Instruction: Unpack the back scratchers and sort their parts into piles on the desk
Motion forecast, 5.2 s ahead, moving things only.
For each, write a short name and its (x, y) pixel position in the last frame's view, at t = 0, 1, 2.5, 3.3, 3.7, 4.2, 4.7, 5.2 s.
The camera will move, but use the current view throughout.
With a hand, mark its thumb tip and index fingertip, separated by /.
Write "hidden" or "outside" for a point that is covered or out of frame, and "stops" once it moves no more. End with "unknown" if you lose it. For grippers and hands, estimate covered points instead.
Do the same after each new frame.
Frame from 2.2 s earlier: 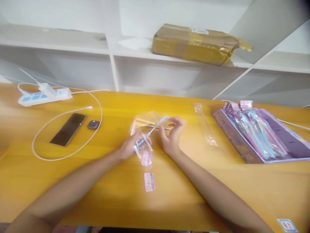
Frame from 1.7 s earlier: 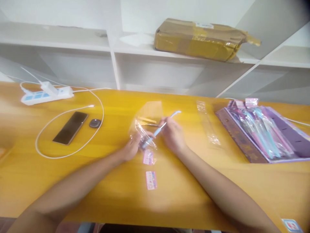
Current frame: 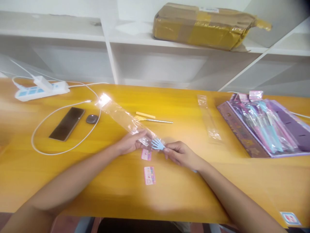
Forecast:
blue back scratcher: (171, 154) (172, 155) (165, 137) (157, 141) (152, 137) (148, 129) (146, 133) (146, 135)
clear plastic sleeve: (124, 118) (125, 116) (115, 118) (118, 119) (119, 117) (120, 117) (121, 119) (126, 118)
left hand: (147, 130)/(151, 138) (152, 140)/(151, 139) (145, 126)/(143, 124) (152, 137)/(151, 139) (150, 135)/(150, 137) (145, 125)/(147, 130) (148, 130)/(151, 137) (146, 131)/(154, 142)
right hand: (163, 149)/(167, 159) (164, 152)/(167, 161) (170, 140)/(173, 151) (163, 146)/(162, 153) (164, 145)/(162, 150) (173, 140)/(172, 153) (170, 148)/(170, 159) (165, 155)/(164, 160)

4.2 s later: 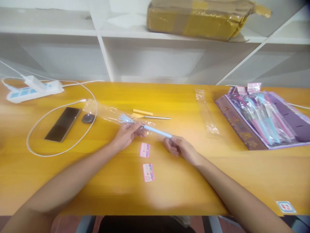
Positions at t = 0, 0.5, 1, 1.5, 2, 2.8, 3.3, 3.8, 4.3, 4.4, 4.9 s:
blue back scratcher: (145, 127) (143, 131) (143, 132) (145, 131) (138, 134) (146, 131) (149, 128) (144, 125) (146, 123) (149, 126) (151, 125)
clear plastic sleeve: (115, 116) (117, 117) (122, 116) (116, 114) (117, 122) (139, 115) (144, 115) (139, 114) (144, 117) (146, 118) (148, 116)
left hand: (142, 122)/(144, 127) (144, 127)/(148, 134) (143, 128)/(152, 139) (141, 126)/(154, 134) (151, 141)/(153, 152) (155, 145)/(153, 154) (157, 150)/(151, 159) (155, 152)/(151, 157) (156, 150)/(156, 136) (155, 150)/(157, 140) (158, 157)/(155, 150)
right hand: (170, 137)/(170, 149) (167, 145)/(168, 156) (163, 152)/(162, 156) (164, 145)/(167, 152) (160, 151)/(165, 159) (155, 159)/(167, 157) (154, 158)/(165, 152) (154, 163)/(155, 158) (157, 160)/(154, 159) (158, 157)/(156, 157) (156, 152)/(162, 148)

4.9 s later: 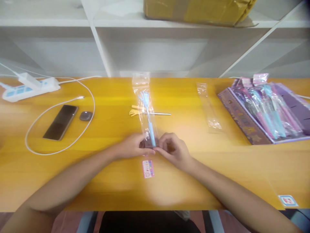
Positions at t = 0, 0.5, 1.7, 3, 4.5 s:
blue back scratcher: (150, 121) (150, 122) hidden (136, 160) (136, 161)
clear plastic sleeve: (146, 112) (148, 112) hidden (135, 165) (135, 165)
pink label card: (142, 150) (142, 150) (145, 148) (159, 149) (166, 154)
right hand: (156, 149)/(161, 145) (155, 148)/(161, 154) (151, 159)/(149, 156) (155, 155)/(159, 146) (161, 152)/(159, 146)

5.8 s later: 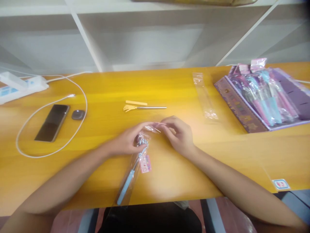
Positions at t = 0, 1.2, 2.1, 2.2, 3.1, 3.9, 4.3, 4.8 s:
blue back scratcher: (132, 171) (129, 170) (129, 167) (129, 167) stops
clear plastic sleeve: (133, 168) (130, 168) (131, 165) (130, 165) (127, 166) stops
pink label card: (155, 127) (157, 125) (165, 122) (166, 123) (157, 126) (153, 131) (148, 133) (149, 133)
right hand: (163, 126)/(161, 126) (163, 126)/(164, 125) (166, 124)/(168, 122) (167, 124)/(168, 123) (160, 127)/(162, 122) (160, 132)/(155, 126) (161, 135)/(154, 130) (159, 132)/(157, 130)

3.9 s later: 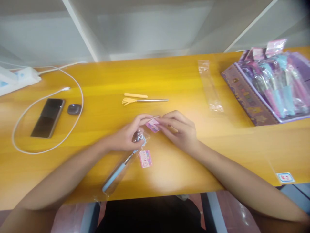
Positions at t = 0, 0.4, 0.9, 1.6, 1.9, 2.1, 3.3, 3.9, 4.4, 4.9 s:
blue back scratcher: (124, 164) (124, 164) (125, 163) (125, 161) (125, 161) (125, 161) (127, 162) (128, 165) (127, 156) (130, 142)
clear plastic sleeve: (125, 162) (125, 162) (125, 162) (125, 161) (125, 161) (125, 161) (127, 162) (128, 165) (127, 158) (131, 145)
pink label card: (153, 125) (147, 127) (150, 128) (147, 127) (148, 127) (148, 127) (152, 126) (154, 130) (142, 122) (130, 107)
left hand: (144, 144)/(154, 118) (146, 142)/(153, 113) (146, 141)/(151, 113) (146, 140)/(152, 126) (145, 138)/(152, 124) (145, 138)/(152, 124) (149, 140)/(154, 127) (149, 144)/(158, 131) (145, 130)/(148, 117) (132, 111)/(126, 108)
right hand: (160, 126)/(155, 120) (162, 129)/(154, 125) (159, 126)/(158, 124) (158, 133)/(149, 130) (161, 128)/(155, 125) (158, 123)/(155, 125) (159, 129)/(160, 132) (151, 127)/(156, 122) (159, 125)/(157, 119) (129, 154)/(135, 141)

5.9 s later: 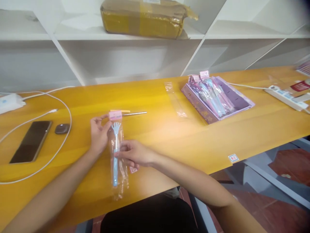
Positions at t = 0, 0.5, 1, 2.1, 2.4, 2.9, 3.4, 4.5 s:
blue back scratcher: (116, 153) (230, 89) (214, 99) stops
clear plastic sleeve: (117, 155) (231, 85) (213, 98) stops
pink label card: (115, 116) (233, 53) (201, 77) stops
yellow claw on metal rod: (129, 115) (129, 115) (129, 115) (128, 115) (131, 119) (123, 129) (139, 114) (140, 113)
yellow scratcher handle: (123, 111) (123, 111) (123, 111) (128, 114) (129, 114) (115, 122) (110, 121) (117, 128)
left hand: (113, 122)/(102, 121) (116, 127)/(111, 123) (116, 129)/(113, 125) (117, 130)/(115, 129) (120, 130)/(118, 129) (119, 124)/(119, 125) (112, 120)/(117, 123) (122, 127)/(125, 122)
right hand: (112, 156)/(119, 156) (225, 91)/(222, 99) (188, 94)/(191, 90) (123, 115)/(122, 115) (126, 118)/(128, 119) (116, 128)/(121, 135) (137, 107)/(136, 114) (145, 103)/(144, 112)

